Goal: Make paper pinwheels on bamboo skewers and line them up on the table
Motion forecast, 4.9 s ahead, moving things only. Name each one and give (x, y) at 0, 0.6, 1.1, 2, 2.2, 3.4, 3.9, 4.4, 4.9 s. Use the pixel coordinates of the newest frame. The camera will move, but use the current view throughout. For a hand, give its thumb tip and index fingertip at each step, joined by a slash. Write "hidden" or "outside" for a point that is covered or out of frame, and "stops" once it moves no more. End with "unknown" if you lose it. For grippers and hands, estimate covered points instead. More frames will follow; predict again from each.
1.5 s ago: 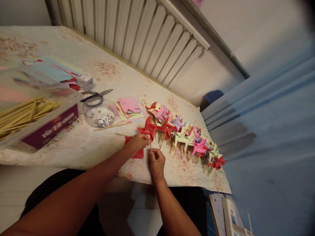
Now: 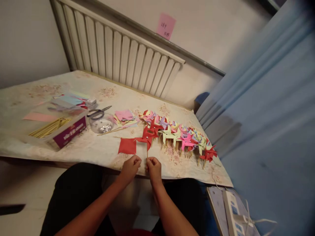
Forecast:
red paper pinwheel on a skewer: (146, 138) (152, 145) (157, 147) (159, 150) (160, 151) (160, 148) stops
left hand: (141, 162)/(140, 164) (154, 170)/(151, 171) (159, 175)/(154, 177) (161, 178)/(156, 178) (160, 179)/(156, 179) (152, 156)/(153, 144) (152, 155)/(153, 148) (155, 159)/(157, 153) (155, 157)/(152, 159)
right hand: (147, 160)/(147, 161) (152, 174)/(151, 174) (155, 182)/(155, 182) (157, 182)/(156, 185) (156, 183)/(155, 184) (161, 174)/(160, 173) stops

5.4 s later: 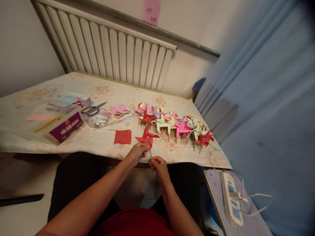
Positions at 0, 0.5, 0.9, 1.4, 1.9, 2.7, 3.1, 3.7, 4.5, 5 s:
red paper pinwheel on a skewer: (148, 137) (148, 137) (148, 137) (150, 138) (148, 138) (148, 139) (147, 138) (148, 138) (152, 137) (160, 134)
left hand: (151, 147)/(146, 148) (153, 147)/(148, 148) (152, 147)/(149, 149) (141, 142)/(139, 142) (139, 138)/(138, 141) (150, 148)/(145, 149) (151, 149)/(147, 150) (152, 148)/(147, 151) (146, 148)/(143, 150) (144, 143)/(143, 146)
right hand: (151, 160)/(151, 161) (150, 160)/(150, 161) (150, 159)/(150, 161) (152, 159)/(151, 160) (151, 160)/(150, 160) (150, 160)/(150, 161) (149, 160)/(149, 161) (150, 160)/(149, 160) (153, 157)/(153, 159) (160, 154)/(159, 154)

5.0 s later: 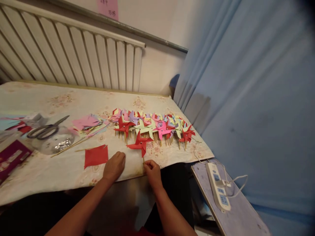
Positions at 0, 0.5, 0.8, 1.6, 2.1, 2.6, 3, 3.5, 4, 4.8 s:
red paper pinwheel on a skewer: (141, 143) (141, 142) (141, 142) (137, 138) (137, 133) (135, 132) (140, 131) (143, 130) stops
right hand: (144, 166)/(144, 166) (145, 163)/(144, 164) (146, 163)/(144, 164) (143, 159)/(140, 160) (142, 153)/(139, 153) (141, 152)/(138, 151) (144, 151)/(141, 150) (148, 149)/(145, 150) (147, 149)/(144, 148) (147, 149)/(145, 146)

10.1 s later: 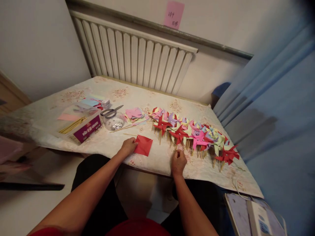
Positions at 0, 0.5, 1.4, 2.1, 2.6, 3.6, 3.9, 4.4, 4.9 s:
left hand: (136, 143)/(135, 145) (145, 150)/(147, 142) (144, 156)/(146, 145) (139, 153)/(140, 143) (139, 152)/(140, 143) (141, 149)/(144, 142) (141, 149)/(143, 142) (140, 149)/(141, 142) (135, 133)/(138, 137)
right hand: (178, 152)/(175, 151) (177, 152)/(174, 152) (141, 151)/(140, 142) (139, 153)/(142, 143) (140, 161)/(141, 148) (140, 153)/(140, 144) (139, 153)/(142, 143) (146, 152)/(149, 145) (150, 151)/(151, 147)

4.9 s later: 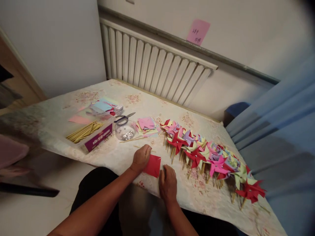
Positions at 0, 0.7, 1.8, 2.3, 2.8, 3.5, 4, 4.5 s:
pink paper square: (147, 123) (147, 123) (145, 121) (153, 125) (149, 129) (151, 131) stops
left hand: (149, 147)/(151, 152) (147, 138)/(148, 142) (148, 139)/(148, 141) (148, 134)/(149, 131) (146, 130)/(147, 127) stops
right hand: (163, 171)/(163, 165) (165, 170)/(164, 166) (150, 120)/(149, 122) (157, 124)/(159, 124) unknown

